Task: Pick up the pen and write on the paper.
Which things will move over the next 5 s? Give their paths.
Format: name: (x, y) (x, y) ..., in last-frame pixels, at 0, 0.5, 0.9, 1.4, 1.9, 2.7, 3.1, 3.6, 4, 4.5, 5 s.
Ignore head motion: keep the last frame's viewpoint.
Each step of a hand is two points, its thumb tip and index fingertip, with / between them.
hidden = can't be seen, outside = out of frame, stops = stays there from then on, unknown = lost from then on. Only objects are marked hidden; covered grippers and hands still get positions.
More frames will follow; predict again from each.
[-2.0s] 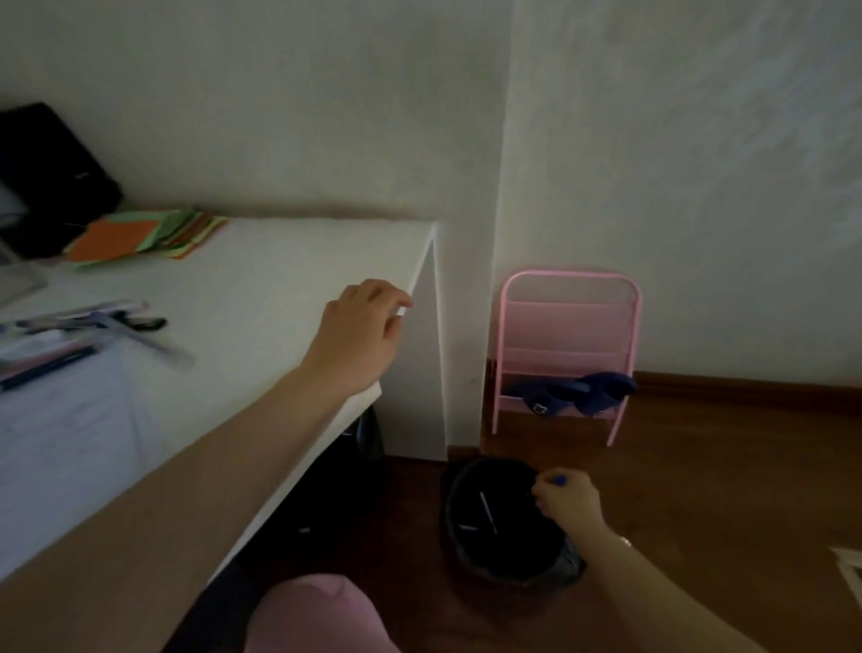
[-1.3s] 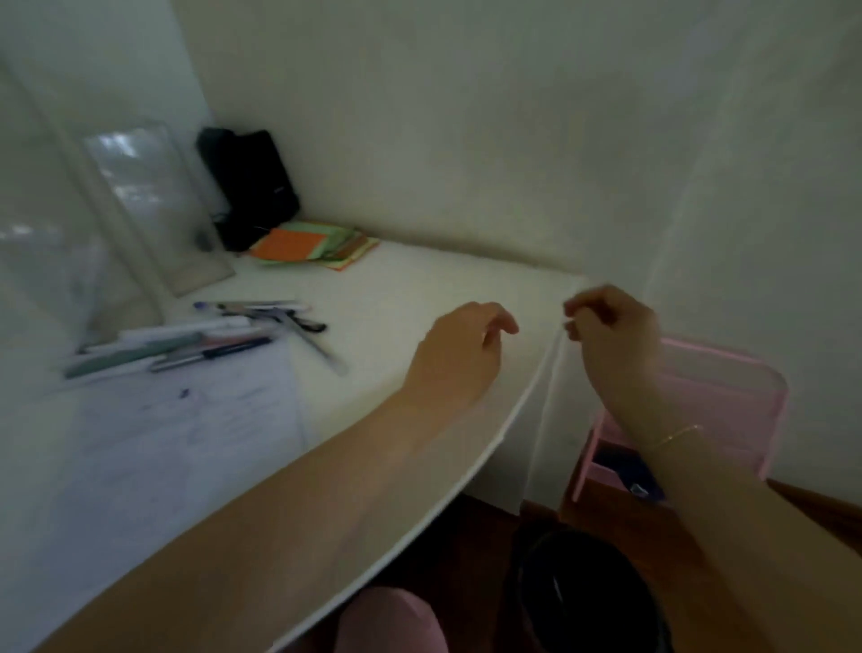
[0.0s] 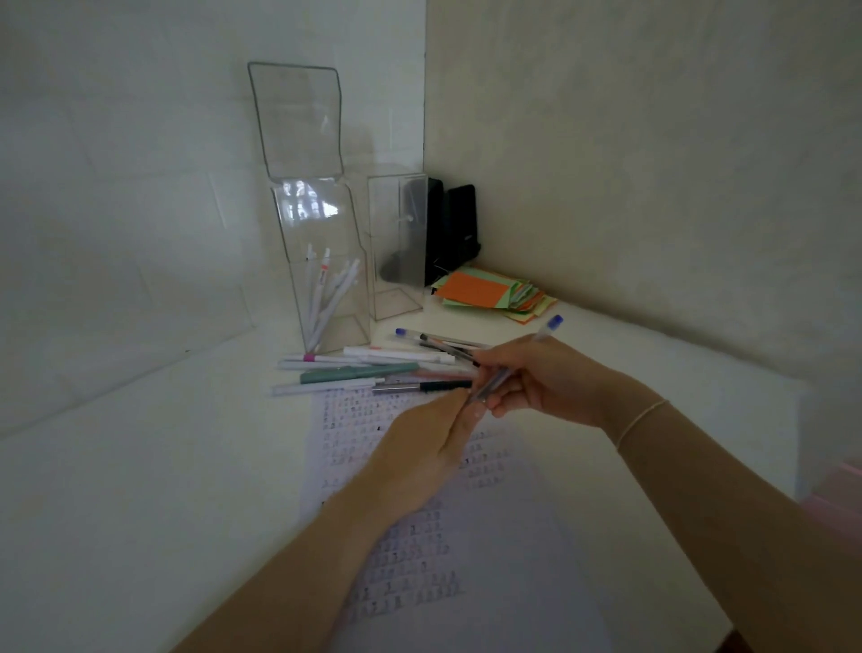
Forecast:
clear pen with blue end: (513, 364) (559, 351) (570, 407) (564, 414) (559, 417) (555, 410) (571, 417) (559, 417) (556, 419) (555, 418) (548, 421)
clear pen cap: hidden hidden hidden (463, 411) (463, 411) (463, 411) (463, 411) (463, 411) (466, 423) (466, 427) (476, 424)
left hand: (481, 404)/(483, 413) (454, 400)/(462, 375) (492, 458)/(495, 428) (496, 463)/(498, 429) (496, 463)/(498, 429) (495, 464)/(498, 431) (450, 407)/(452, 391) (464, 420)/(459, 387) (469, 425)/(473, 392) (473, 433)/(479, 412) (484, 426)/(485, 412)
right hand: (470, 358)/(473, 385) (518, 338)/(509, 356) (507, 407)/(515, 426) (520, 431)/(526, 445) (521, 426)/(539, 445) (523, 426)/(545, 445) (533, 384)/(521, 397) (539, 386)/(535, 406) (536, 388)/(536, 416) (532, 388)/(535, 417) (538, 385)/(517, 418)

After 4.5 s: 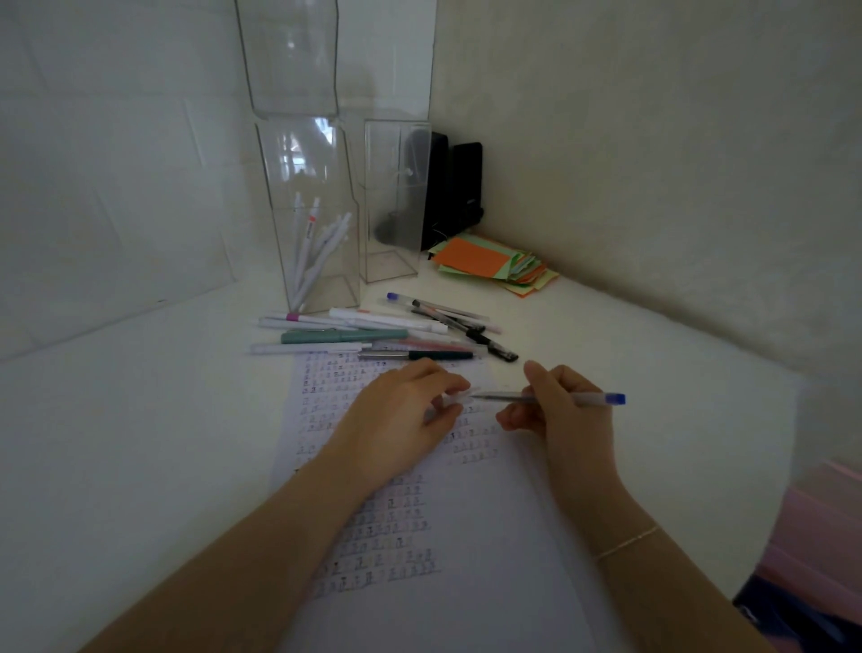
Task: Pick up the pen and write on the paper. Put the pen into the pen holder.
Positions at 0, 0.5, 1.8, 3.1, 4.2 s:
clear pen with blue end: (550, 397) (542, 400) (478, 189) (412, 211) (424, 242)
clear pen with black grip: (465, 330) (465, 330) (465, 330) (465, 330) (447, 318)
clear plastic pen holder lid: (397, 163) (397, 163) (397, 143) (409, 76) (408, 78)
left hand: (461, 407)/(468, 385) (473, 400)/(475, 385) (409, 138)/(401, 51) (454, 26)/(421, 15) (406, 306)/(418, 305)
right hand: (527, 364)/(528, 394) (534, 360)/(509, 394) (462, 136)/(463, 113) (415, 176)/(417, 171) (451, 320)/(469, 315)

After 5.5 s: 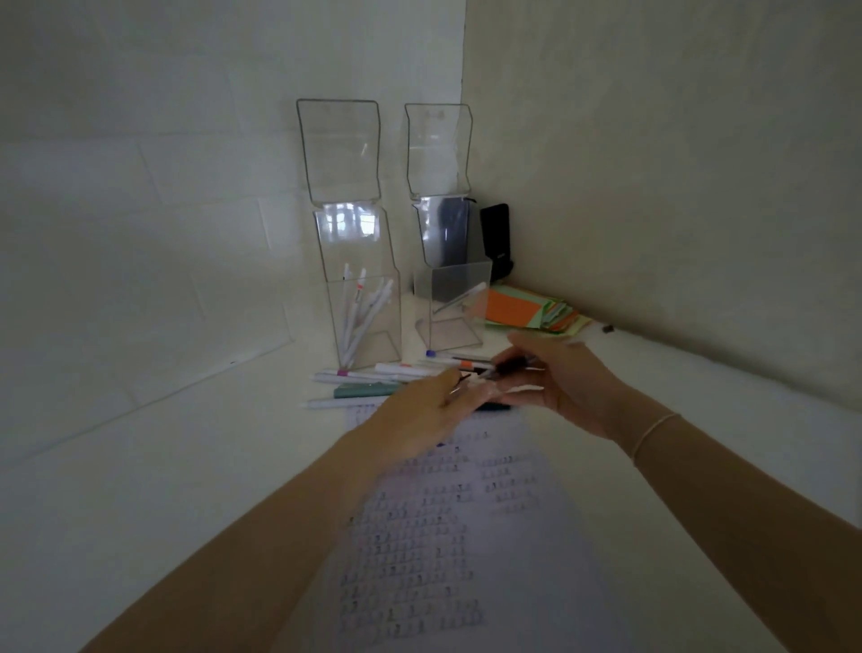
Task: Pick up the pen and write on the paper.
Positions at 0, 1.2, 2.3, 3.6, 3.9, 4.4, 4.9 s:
clear pen with black grip: (528, 358) (613, 445) (605, 446) (588, 451) (582, 453) (568, 450) (569, 450)
black pen cap: (465, 381) (474, 435) (474, 435) (478, 450) (483, 451) (491, 448) (497, 454)
left hand: (490, 384)/(473, 403) (511, 490)/(525, 458) (532, 545)/(528, 458) (467, 448)/(475, 435) (483, 451)/(484, 445) (497, 452)/(502, 447) (498, 458)/(499, 458)
right hand: (504, 338)/(492, 362) (566, 456)/(583, 481) (562, 458)/(573, 478) (569, 406)/(556, 436) (553, 414)/(554, 442) (565, 411)/(542, 444) (568, 411)/(535, 445)

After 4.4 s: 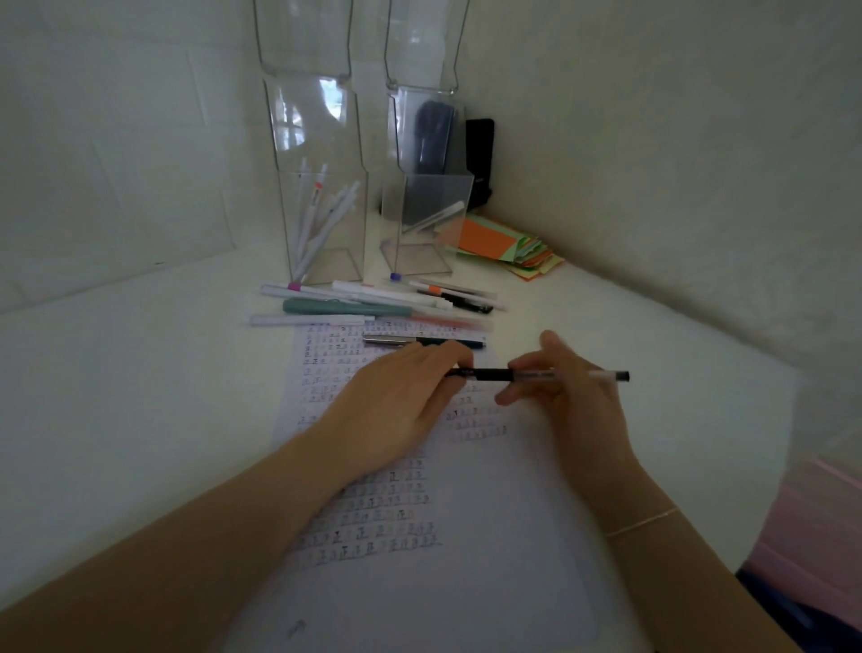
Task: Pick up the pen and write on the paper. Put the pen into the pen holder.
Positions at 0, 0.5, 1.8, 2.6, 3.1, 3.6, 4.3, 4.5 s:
clear pen with black grip: (541, 376) (540, 378) (411, 199) (409, 214) stops
dark teal pen with silver trim: (424, 341) (424, 341) (418, 332) (449, 308) (469, 309) (589, 336) (528, 388) (523, 400)
silver pen cap: (388, 339) (388, 339) (389, 337) (413, 307) (408, 331) (406, 357) hidden hidden
left hand: (463, 377)/(469, 372) (465, 382)/(465, 383) (378, 343)/(378, 337) (394, 304)/(402, 307) (435, 336)/(413, 357) (414, 361)/(413, 348) (454, 420)/(470, 384) (454, 419)/(468, 384)
right hand: (543, 335)/(513, 370) (543, 339)/(504, 372) (421, 142)/(421, 151) (454, 312)/(444, 310) (453, 283)/(434, 313) (528, 320)/(549, 342) (478, 384)/(487, 409) (473, 392)/(484, 425)

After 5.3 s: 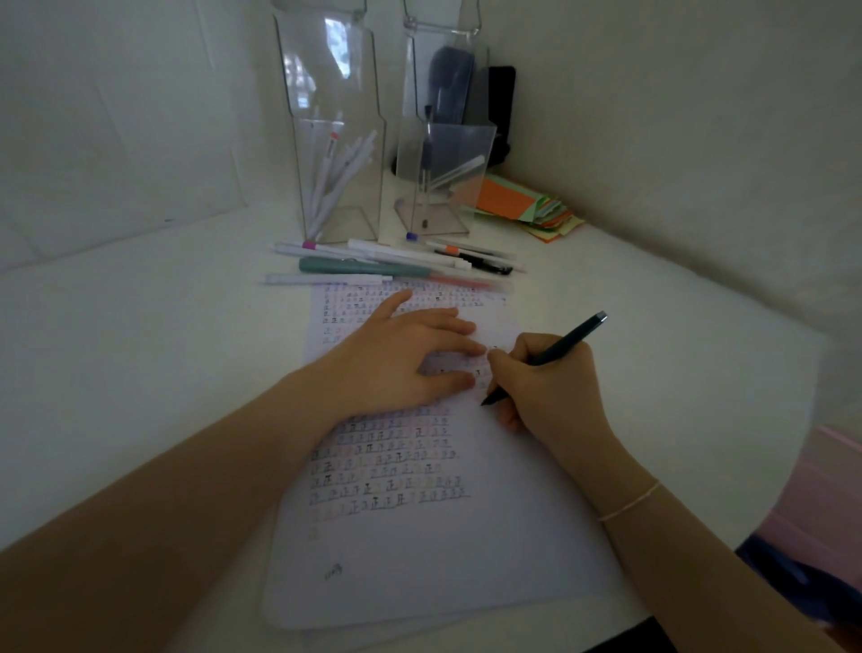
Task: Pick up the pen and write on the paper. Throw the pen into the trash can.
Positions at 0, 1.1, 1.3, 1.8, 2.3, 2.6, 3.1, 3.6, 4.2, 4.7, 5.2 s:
dark teal pen with silver trim: (545, 358) (553, 345) (523, 343) (526, 344) (522, 345) (699, 299) (851, 646) hidden hidden hidden hidden
translucent pen with red end: (451, 280) (451, 280) (451, 280) (451, 280) (451, 280) (451, 280) (451, 280) (451, 280) (451, 280) (453, 275) (523, 245)
silver pen cap: hidden (447, 334) (451, 334) (470, 333) (475, 336) (648, 330) hidden hidden hidden hidden hidden
left hand: (480, 378)/(489, 346) (451, 339)/(454, 326) (454, 343)/(461, 327) (491, 340)/(486, 347) (489, 343)/(488, 343) (550, 342)/(565, 307) (784, 419)/(776, 409) (807, 418)/(778, 413) (427, 292)/(441, 290) (420, 317)/(413, 325) (477, 273)/(462, 283)
right hand: (492, 354)/(506, 382) (536, 322)/(532, 337) (512, 322)/(511, 337) (512, 316)/(492, 340) (499, 318)/(481, 329) (656, 308)/(662, 309) (824, 634)/(811, 647) (861, 558)/(838, 549) (505, 283)/(484, 258) (488, 280)/(489, 263) (454, 241)/(457, 265)

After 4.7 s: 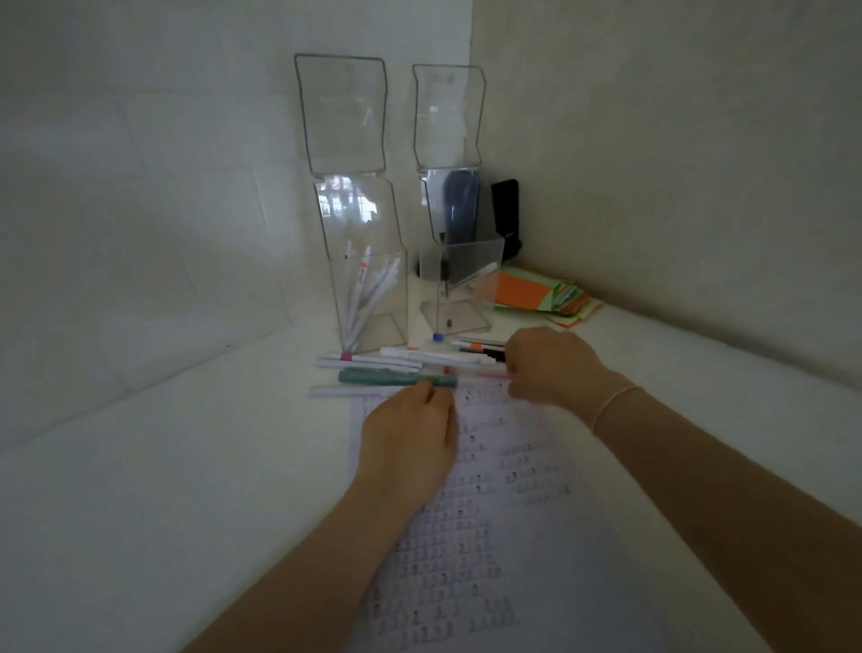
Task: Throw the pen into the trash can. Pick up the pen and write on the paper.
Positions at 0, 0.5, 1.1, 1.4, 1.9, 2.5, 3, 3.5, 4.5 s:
translucent pen with red end: (478, 373) (537, 352) (589, 340) (593, 361) (640, 397) (637, 422) (633, 423) (632, 419) (659, 432)
left hand: (450, 420)/(444, 429) (496, 386)/(486, 389) (505, 398)/(479, 430) (488, 426)/(488, 407) (538, 447)/(547, 417) (554, 527)/(530, 424) (559, 542)/(533, 419) (559, 542)/(531, 418) (514, 436)/(501, 400)
right hand: (512, 377)/(512, 360) (473, 357)/(478, 378) (536, 331)/(528, 353) (537, 350)/(535, 368) (563, 382)/(573, 407) (574, 416)/(573, 441) (582, 432)/(585, 451) (585, 431)/(601, 456) (582, 392)/(583, 423)

